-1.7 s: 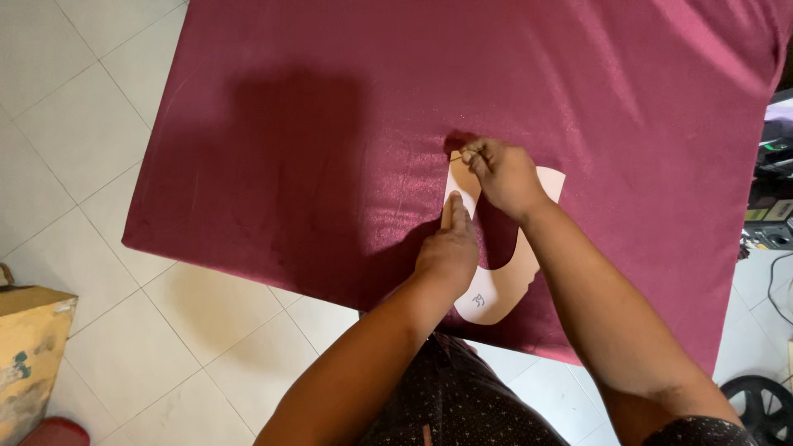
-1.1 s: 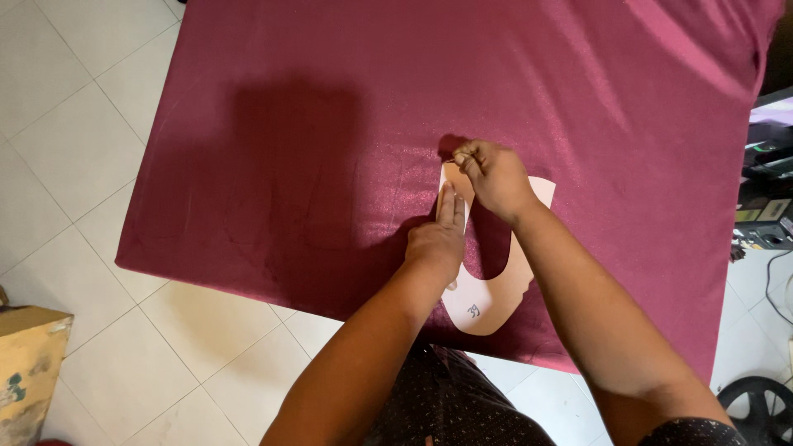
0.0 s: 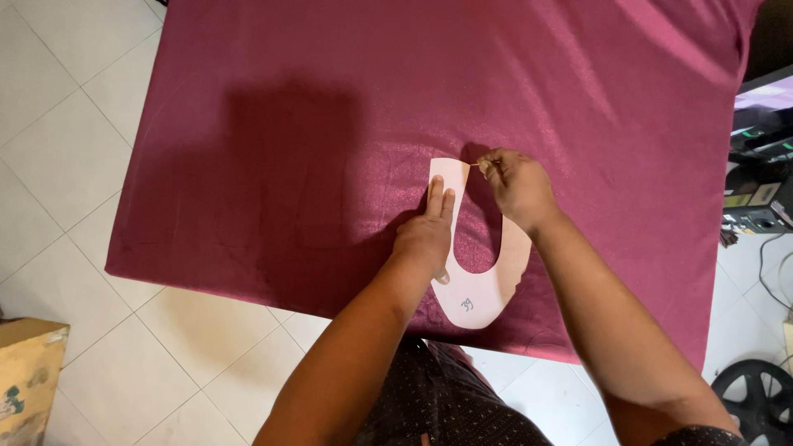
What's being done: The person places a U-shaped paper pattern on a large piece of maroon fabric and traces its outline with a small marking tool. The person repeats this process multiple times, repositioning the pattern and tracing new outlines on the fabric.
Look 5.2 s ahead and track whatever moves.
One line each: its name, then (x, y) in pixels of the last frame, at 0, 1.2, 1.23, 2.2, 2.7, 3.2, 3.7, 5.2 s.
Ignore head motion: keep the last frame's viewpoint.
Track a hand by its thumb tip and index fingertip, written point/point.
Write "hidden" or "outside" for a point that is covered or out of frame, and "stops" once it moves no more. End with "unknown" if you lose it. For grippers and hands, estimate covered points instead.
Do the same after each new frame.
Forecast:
small thin marking tool: (480, 164) (457, 235) (457, 252) (498, 253) (507, 218) (509, 183) (502, 181) (520, 245)
left hand: (433, 283)/(445, 189) (428, 281)/(442, 189) (427, 280)/(442, 189) (425, 237)/(433, 196) (439, 245)/(448, 195) (439, 249)/(487, 203) (435, 269)/(490, 206) (480, 275)/(492, 203)
right hand: (478, 161)/(482, 158) (469, 242)/(466, 239) (469, 251)/(466, 247) (498, 254)/(501, 256) (510, 221)/(509, 221) (512, 182)/(509, 179) (508, 174)/(507, 173) (532, 245)/(526, 254)

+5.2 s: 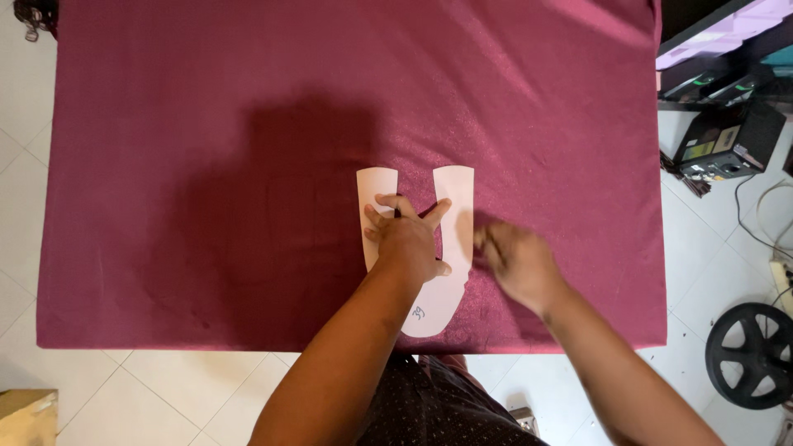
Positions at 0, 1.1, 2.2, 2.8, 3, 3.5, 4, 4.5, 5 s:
small thin marking tool: (478, 238) (468, 283) (472, 292) (471, 292) (444, 322) (426, 326) (410, 306) (402, 291) (404, 279)
left hand: (443, 275)/(445, 200) (442, 265)/(407, 201) (417, 312)/(452, 240) (419, 309)/(453, 237) (419, 306)/(448, 230) (410, 301)/(435, 217) (400, 278)/(416, 211) (393, 261)/(411, 210) (386, 240)/(413, 214)
right hand: (489, 236)/(486, 246) (477, 282)/(476, 289) (470, 299)/(467, 296) (468, 303)/(468, 298) (445, 331)/(447, 323) (430, 336)/(429, 330) (413, 316)/(410, 307) (407, 303)/(406, 294) (408, 286)/(408, 277)

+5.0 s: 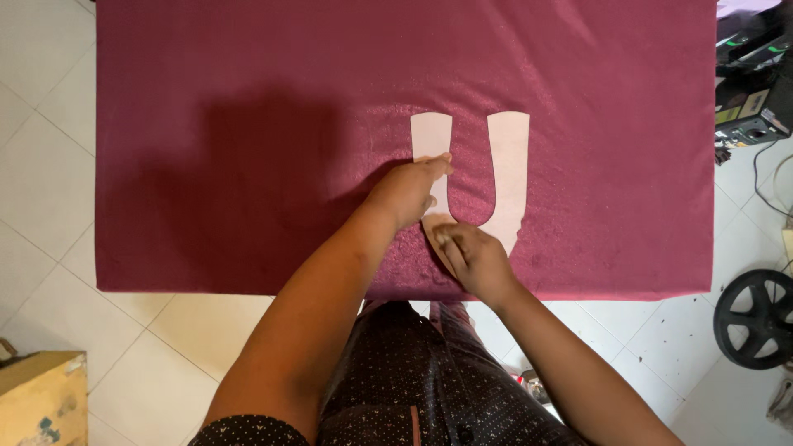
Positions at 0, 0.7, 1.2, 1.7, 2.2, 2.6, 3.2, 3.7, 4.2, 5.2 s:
small thin marking tool: (440, 235) (439, 231) (502, 214) (498, 213) (443, 173) (444, 203) (451, 132) (449, 175) (497, 165) (563, 180)
left hand: (423, 196)/(450, 170) (428, 203)/(449, 184) (433, 244)/(437, 187) (435, 245)/(429, 192) (437, 246)/(433, 196) (436, 247)/(434, 196) (435, 250)/(435, 178) (435, 249)/(434, 182) (435, 248)/(435, 181) (417, 182)/(421, 173)
right hand: (445, 241)/(444, 233) (440, 240)/(439, 233) (508, 223)/(504, 217) (499, 221)/(497, 223) (446, 178)/(446, 175) (456, 216)/(454, 219) (455, 127)/(452, 128) (459, 183)/(455, 181) (495, 166)/(498, 173) (559, 180)/(541, 188)

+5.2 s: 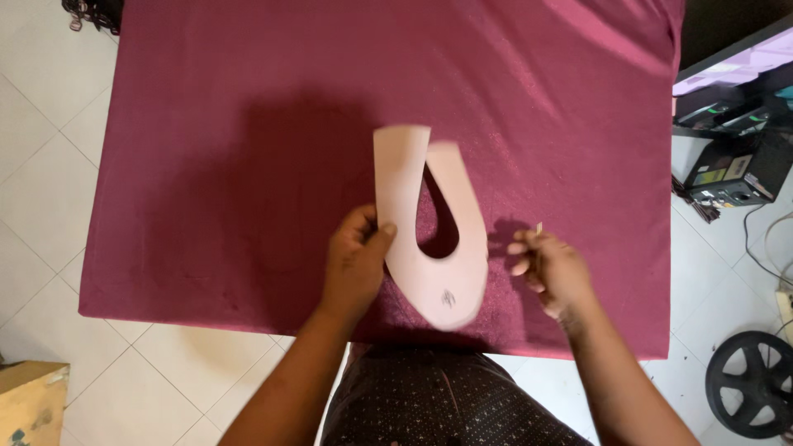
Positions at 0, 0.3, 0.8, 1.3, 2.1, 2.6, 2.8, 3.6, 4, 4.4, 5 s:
U-shaped paper pattern: (442, 284) (472, 140) (474, 141) (471, 148) stops
small thin marking tool: (537, 235) (585, 206) (535, 216) (531, 217) stops
left hand: (391, 231)/(396, 222) (420, 209)/(436, 203) (414, 259)/(413, 217) (409, 254)/(417, 225) (407, 251)/(415, 226) (414, 266)/(413, 226) (415, 267)/(414, 223) (415, 267)/(413, 225) (415, 269)/(414, 226) (415, 271)/(412, 227) (412, 264)/(413, 227)
right hand: (533, 235)/(516, 241) (591, 199)/(556, 208) (510, 225)/(519, 210) (508, 231)/(523, 211) stops

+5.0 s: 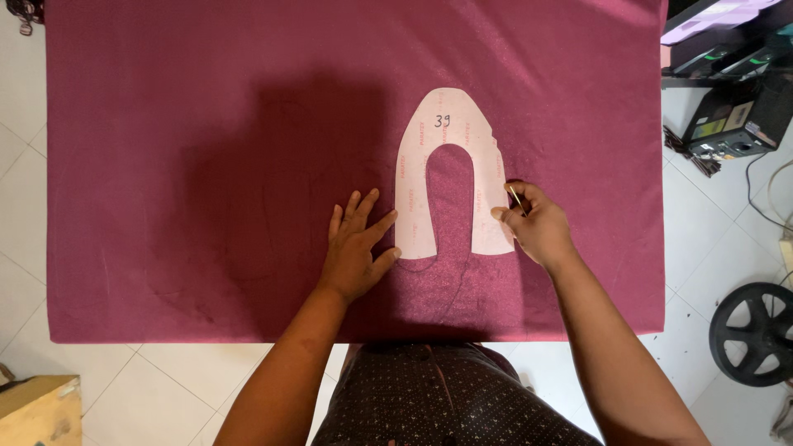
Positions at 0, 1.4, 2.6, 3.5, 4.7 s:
small thin marking tool: (515, 197) (512, 196) (517, 163) (425, 207) (432, 132)
left hand: (398, 254)/(396, 215) (401, 252)/(396, 214) (485, 240)/(453, 195) (489, 253)/(483, 231) (501, 248)/(461, 174)
right hand: (492, 213)/(509, 191) (496, 213)/(512, 190) (498, 166)/(496, 173) (413, 208)/(409, 203) (412, 123)/(414, 127)

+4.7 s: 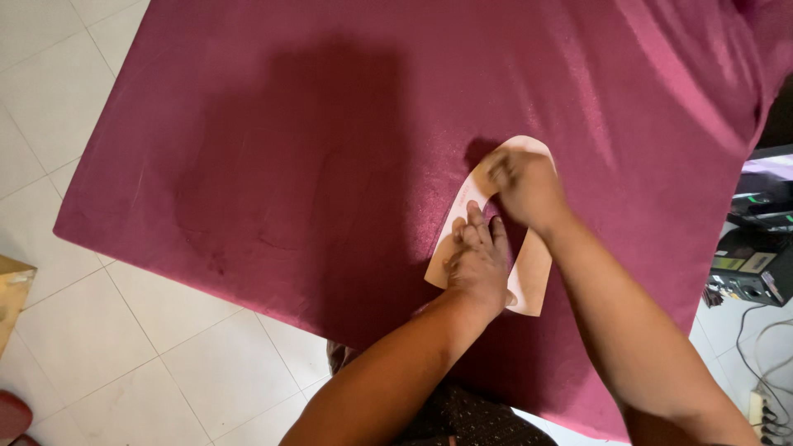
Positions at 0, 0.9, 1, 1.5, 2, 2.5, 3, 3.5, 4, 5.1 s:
small thin marking tool: (494, 171) (526, 138) (529, 136) (547, 144) (554, 175) (551, 202) (552, 185) (552, 214) (537, 277) (526, 321)
left hand: (507, 303)/(496, 218) (496, 314)/(523, 220) (496, 314)/(523, 220) (498, 315)/(523, 220) (494, 314)/(517, 221) (488, 311)/(515, 225) (491, 308)/(518, 220) (490, 310)/(516, 220) (488, 308)/(515, 220) (486, 301)/(509, 214)
right hand: (480, 155)/(479, 160) (521, 129)/(524, 130) (522, 126)/(525, 127) (548, 133)/(551, 133) (564, 168)/(560, 167) (563, 194)/(558, 194) (564, 184)/(558, 183) (561, 214)/(557, 213) (546, 276)/(539, 279) (530, 334)/(528, 328)

